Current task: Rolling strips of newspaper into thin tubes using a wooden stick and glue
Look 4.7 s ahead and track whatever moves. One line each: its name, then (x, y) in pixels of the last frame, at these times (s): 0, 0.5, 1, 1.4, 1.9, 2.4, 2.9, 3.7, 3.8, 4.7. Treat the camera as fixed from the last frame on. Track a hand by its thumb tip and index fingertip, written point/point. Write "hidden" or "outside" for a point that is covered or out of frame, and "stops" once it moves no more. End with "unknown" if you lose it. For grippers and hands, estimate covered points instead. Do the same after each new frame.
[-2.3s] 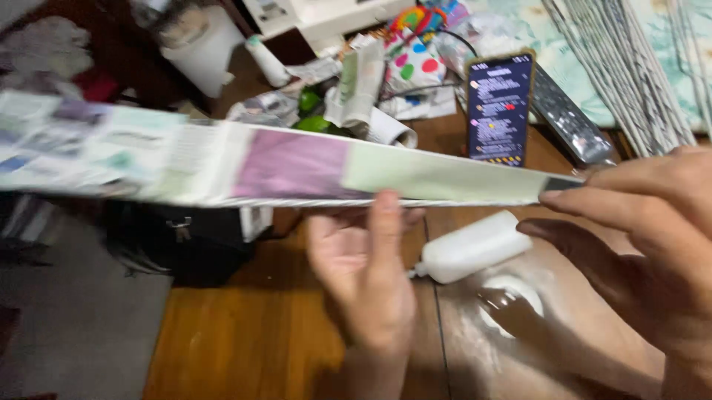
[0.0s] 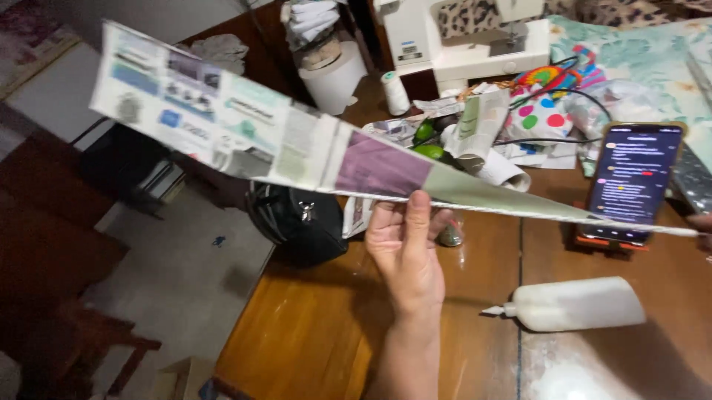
printed newspaper strip: (373, 169) (363, 308) (380, 351) (388, 346) (389, 356) (388, 360) (401, 364) stops
thin wooden stick: hidden (638, 391) (571, 365) (572, 341) outside outside outside outside outside outside
left hand: (420, 198)/(417, 189) (406, 339)/(402, 318) outside/(382, 374) (454, 379)/(441, 361) outside/(460, 387) outside outside outside outside outside

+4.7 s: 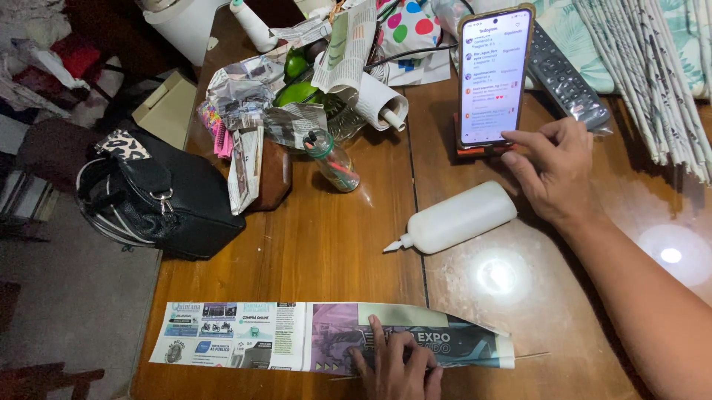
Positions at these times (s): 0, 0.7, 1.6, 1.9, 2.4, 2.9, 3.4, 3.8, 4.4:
thin wooden stick: (528, 356) (528, 352) (478, 366) (474, 365) (469, 370) (490, 365) hidden hidden hidden
left hand: (441, 374)/(430, 367) (440, 373)/(432, 368) (446, 368)/(441, 368) (451, 369)/(443, 370) (462, 382)/(443, 370) (467, 369)/(445, 355) (464, 365)/(451, 365) (471, 361)/(475, 365) (474, 358)/(468, 370)
right hand: (508, 152)/(509, 132) (515, 146)/(516, 133) outside/(509, 366) (505, 385)/(500, 354) (543, 372)/(543, 359) (512, 372)/(522, 366) (492, 372)/(488, 361) (490, 370)/(489, 357) (494, 364)/(502, 356)

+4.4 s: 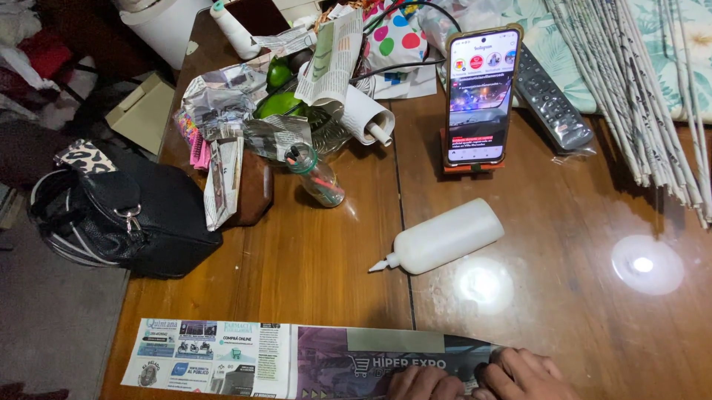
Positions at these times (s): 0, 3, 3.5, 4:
printed newspaper strip: (318, 361) (347, 350) (344, 357) (351, 353)
right hand: (482, 384)/(489, 376) (557, 360)/(554, 367) (542, 382)/(546, 372) (528, 366)/(538, 358)

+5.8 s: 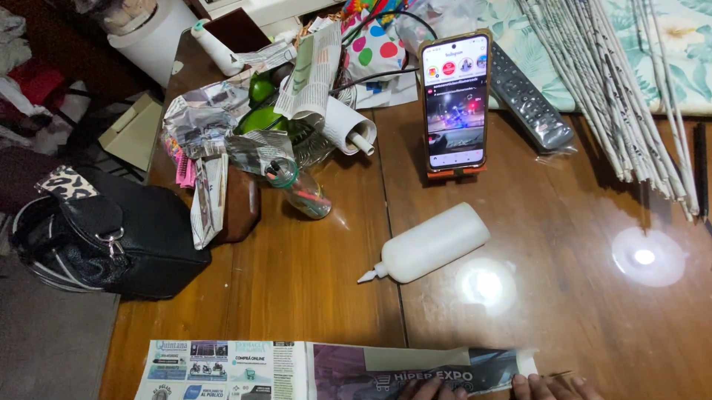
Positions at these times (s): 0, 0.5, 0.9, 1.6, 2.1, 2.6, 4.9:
printed newspaper strip: (338, 373) (339, 368) (347, 366) (347, 362) (348, 362) (347, 362) (338, 368)
thin wooden stick: (555, 373) (557, 369) (554, 356) (536, 338) (534, 335) (533, 333) hidden
right hand: (516, 387)/(521, 381) (504, 379)/(528, 373) outside/(506, 367) outside/(493, 351) outside/(486, 351) (476, 399)/(483, 348) outside/(451, 346)

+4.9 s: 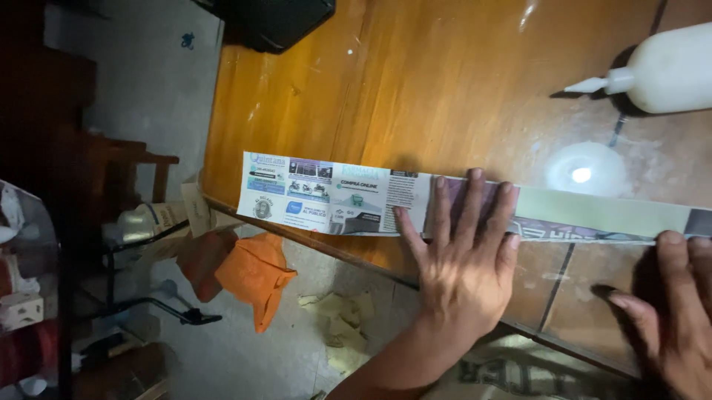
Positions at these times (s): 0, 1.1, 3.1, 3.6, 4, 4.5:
printed newspaper strip: (473, 209) (486, 226) (424, 156) (415, 231) (414, 247) (404, 221)
left hand: (517, 234)/(511, 187) (547, 256)/(541, 249) (447, 205)/(410, 157) (461, 260)/(444, 231) (461, 270)/(438, 226) (457, 257)/(435, 228)
right hand: (615, 299)/(672, 238) (670, 324)/outside outside (621, 340)/(599, 309) outside outside

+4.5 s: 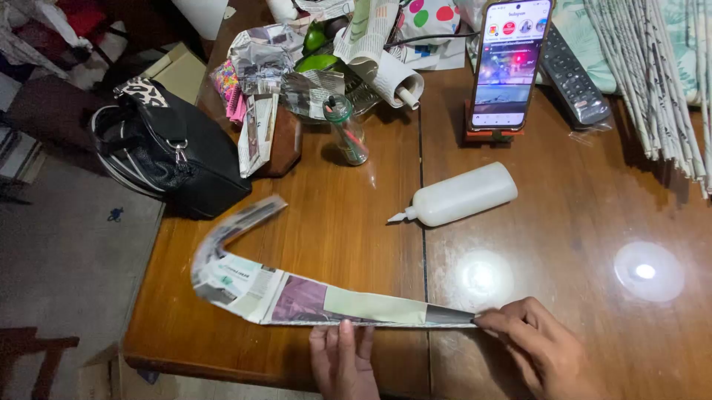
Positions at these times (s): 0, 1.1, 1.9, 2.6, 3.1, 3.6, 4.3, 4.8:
printed newspaper strip: (300, 300) (280, 276) (376, 292) (379, 292) (379, 292) (379, 290) (381, 287) (383, 285)
thin wooden stick: hidden hidden (559, 308) (523, 325) (501, 335) (502, 338) (398, 330) (399, 325)
left hand: (345, 328)/(331, 312) (368, 315)/(361, 312) (423, 314)/(411, 312) (446, 306)/(430, 310) (481, 343)/(449, 335) (474, 337)/(457, 337) (477, 337)/(488, 333) (474, 334)/(487, 325)
right hand: (498, 335)/(478, 319) (473, 331)/(458, 317) (473, 320)/(475, 291) (488, 335)/(506, 307) (521, 349)/(534, 332) (550, 351)/(538, 335) (567, 354)/(556, 323) (558, 342)/(553, 322)

